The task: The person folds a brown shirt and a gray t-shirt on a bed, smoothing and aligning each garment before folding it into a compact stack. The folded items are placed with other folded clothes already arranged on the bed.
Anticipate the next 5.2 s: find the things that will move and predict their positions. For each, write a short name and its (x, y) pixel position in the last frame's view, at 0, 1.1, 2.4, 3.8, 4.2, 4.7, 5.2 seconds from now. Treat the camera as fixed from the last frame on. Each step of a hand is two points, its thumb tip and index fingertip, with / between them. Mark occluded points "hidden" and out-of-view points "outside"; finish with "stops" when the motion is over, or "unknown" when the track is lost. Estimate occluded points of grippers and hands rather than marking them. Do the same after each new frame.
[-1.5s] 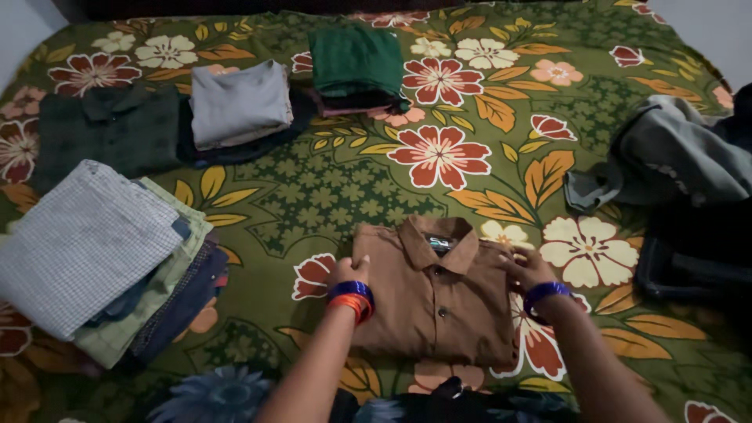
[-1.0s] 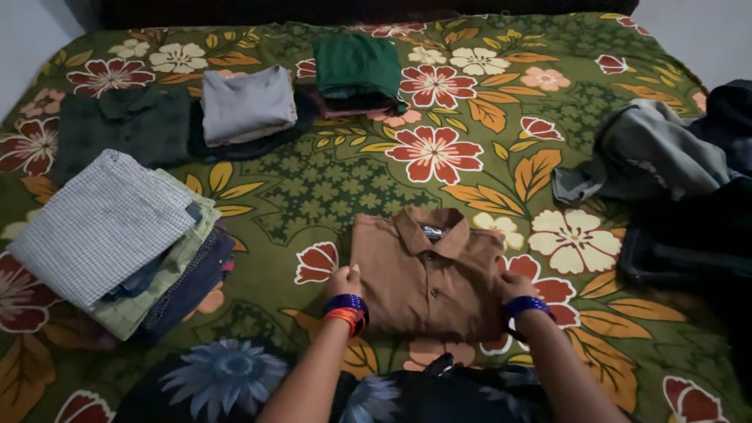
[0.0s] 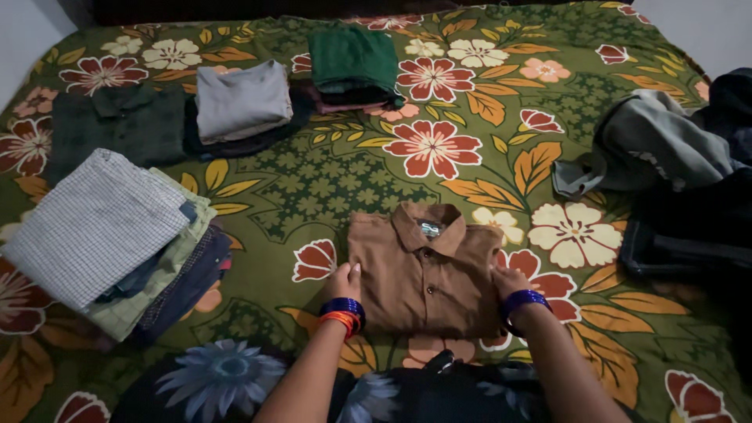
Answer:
brown collared shirt: (425, 276) (426, 275) (411, 280) stops
left hand: (358, 264)/(352, 275) (353, 265)/(347, 276) (484, 226)/(479, 224) (493, 213)/(484, 214) stops
right hand: (494, 275)/(492, 277) (489, 279)/(504, 296) (485, 302)/(503, 303) (491, 312)/(489, 315) (485, 309)/(479, 314) (482, 314)/(484, 322) (494, 317)/(499, 317)

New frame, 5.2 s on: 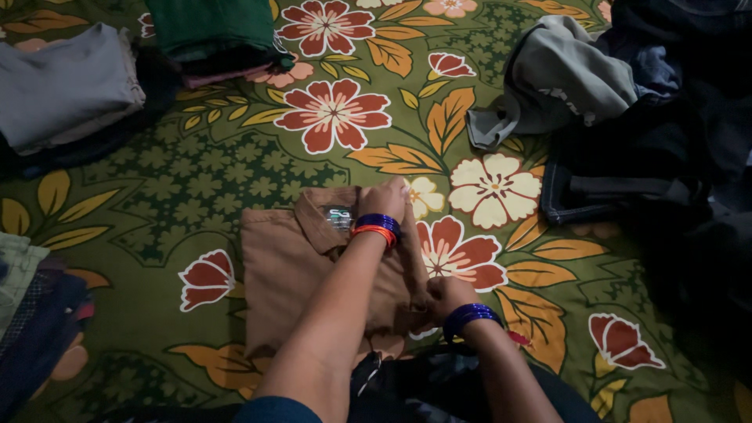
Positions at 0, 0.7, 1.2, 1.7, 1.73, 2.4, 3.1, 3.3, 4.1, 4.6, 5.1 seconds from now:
brown collared shirt: (331, 278) (342, 275) (357, 268) (354, 259) (354, 259) (352, 263) (354, 264) (354, 262) (356, 271) (365, 278) (353, 279)
left hand: (407, 187)/(401, 188) (360, 237)/(348, 215) (284, 282)/(257, 275) (268, 292)/(260, 298) (268, 292)/(260, 298) (268, 297)/(260, 301) (270, 297)/(263, 303) (269, 299)/(262, 303) (280, 273)/(258, 281) (278, 230)/(257, 235) (316, 246)/(266, 223)
right hand: (428, 300)/(433, 298) (426, 294)/(422, 303) (441, 282)/(441, 278) (447, 272)/(450, 277) (448, 271)/(452, 277) (445, 287)/(443, 278) (440, 308)/(441, 293) (440, 304)/(443, 294) (434, 256)/(444, 255) (426, 228)/(439, 234) (392, 240)/(422, 198)

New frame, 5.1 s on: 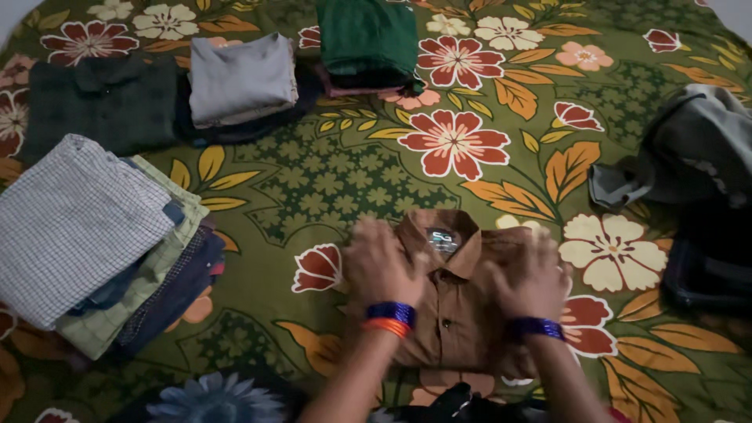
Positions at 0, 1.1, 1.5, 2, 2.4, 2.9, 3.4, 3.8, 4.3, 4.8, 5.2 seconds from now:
brown collared shirt: (444, 296) (433, 301) (434, 296) (437, 280) (441, 283) (442, 283) (442, 280) (441, 280) (439, 284) stops
left hand: (418, 256)/(380, 225) (414, 319)/(397, 281) (368, 313)/(341, 288) (364, 303)/(353, 301) (359, 304)/(352, 306) (359, 305)/(352, 307) (355, 303)/(350, 304) (356, 302)/(350, 303) (356, 307)/(350, 308) stops
right hand: (488, 268)/(527, 235) (441, 317)/(464, 278) (501, 316)/(526, 305) (519, 333)/(519, 328) (529, 333)/(524, 323) (524, 334)/(520, 329) (558, 351)/(558, 345) (528, 328)/(529, 313) (512, 315)/(506, 313) (539, 310)/(536, 320) (526, 327)/(530, 343)

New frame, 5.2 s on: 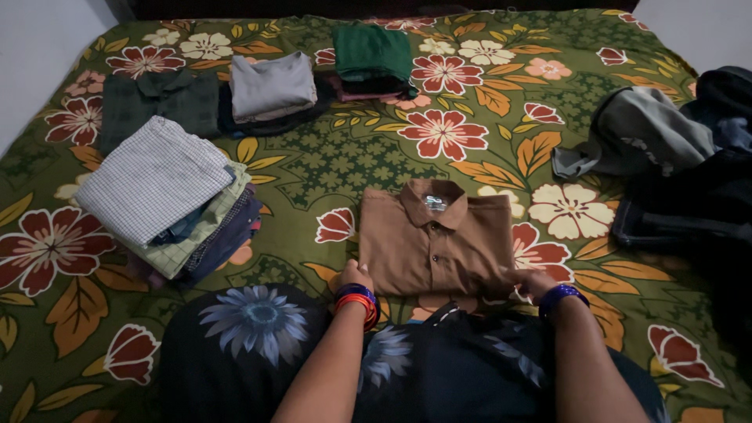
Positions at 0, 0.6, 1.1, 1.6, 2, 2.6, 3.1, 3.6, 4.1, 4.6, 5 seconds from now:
left hand: (365, 265)/(359, 268) (364, 263)/(359, 266) (366, 264)/(359, 264) (363, 263)/(356, 264) (362, 264)/(357, 266) (363, 263)/(358, 267) (380, 249)/(351, 249) (372, 262)/(351, 255) (373, 258)/(354, 255) (374, 253)/(355, 255) (374, 236)/(353, 239)
right hand: (507, 271)/(510, 285) (502, 272)/(499, 272) (505, 274)/(508, 279) (514, 282)/(515, 278) (506, 275)/(513, 270) (504, 255)/(500, 260) (496, 244)/(498, 262) (503, 244)/(499, 253) (496, 243)/(497, 248) (503, 235)/(506, 236) (482, 226)/(500, 237)

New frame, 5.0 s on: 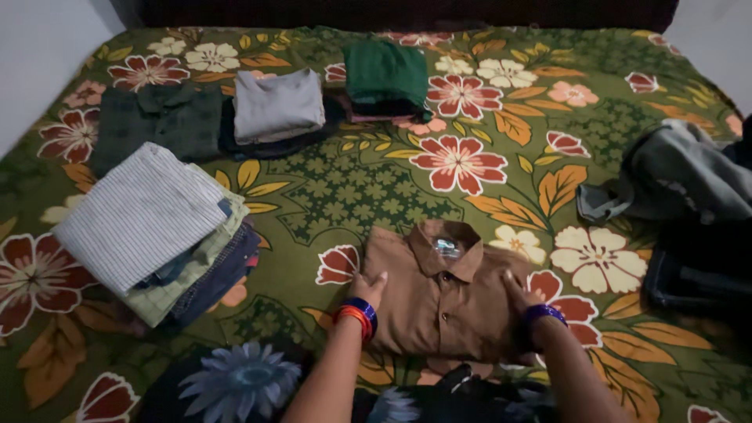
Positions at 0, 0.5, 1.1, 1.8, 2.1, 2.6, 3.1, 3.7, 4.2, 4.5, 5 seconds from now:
brown collared shirt: (444, 296) (432, 272) (358, 207) (234, 155) (206, 133) (158, 107) (166, 136) (162, 142) stops
left hand: (386, 275)/(363, 274) (365, 245)/(339, 233) (260, 188)/(260, 180) (127, 155)/(107, 122) (91, 125)/(94, 112) (80, 111)/(50, 82) (175, 148)/(159, 123) (227, 141)/(217, 108) (326, 150)/(320, 106) (416, 179)/(415, 134) (567, 268)/(571, 227)
right hand: (502, 271)/(521, 282) (497, 258)/(482, 268) (420, 178)/(416, 187) (283, 122)/(274, 117) (241, 104)/(235, 92) (210, 80)/(212, 68) (250, 142)/(244, 122) (310, 137)/(301, 115) (430, 133)/(426, 106) (539, 186)/(537, 157) (651, 297)/(648, 273)

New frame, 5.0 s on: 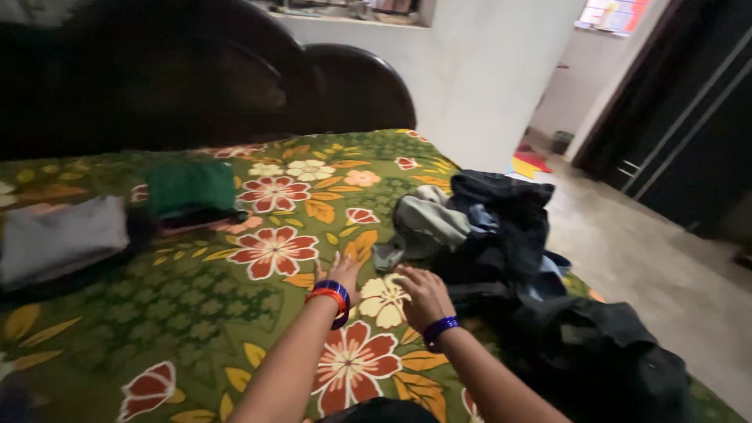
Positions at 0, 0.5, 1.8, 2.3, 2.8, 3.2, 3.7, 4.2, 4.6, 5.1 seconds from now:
gray t-shirt: (425, 227) (425, 227) (428, 227) (418, 241) (348, 296) (319, 300) (270, 343) (268, 287) (224, 324) (253, 326)
left hand: (360, 297)/(357, 264) (399, 291)/(395, 262) (394, 273)/(392, 250) (363, 273)/(360, 250) (317, 289)/(301, 294) (254, 267)/(259, 266) (214, 291)/(200, 281) (197, 290)/(194, 276) (175, 258)/(187, 235) (139, 306)/(156, 284)
right hand: (403, 300)/(396, 283) (432, 301)/(424, 289) (447, 240)/(457, 211) (422, 243)/(422, 243) (347, 297)/(349, 298) (292, 323)/(296, 309) (223, 313)/(214, 297) (230, 231)/(234, 215) (205, 269)/(196, 225) (269, 257)/(259, 241)

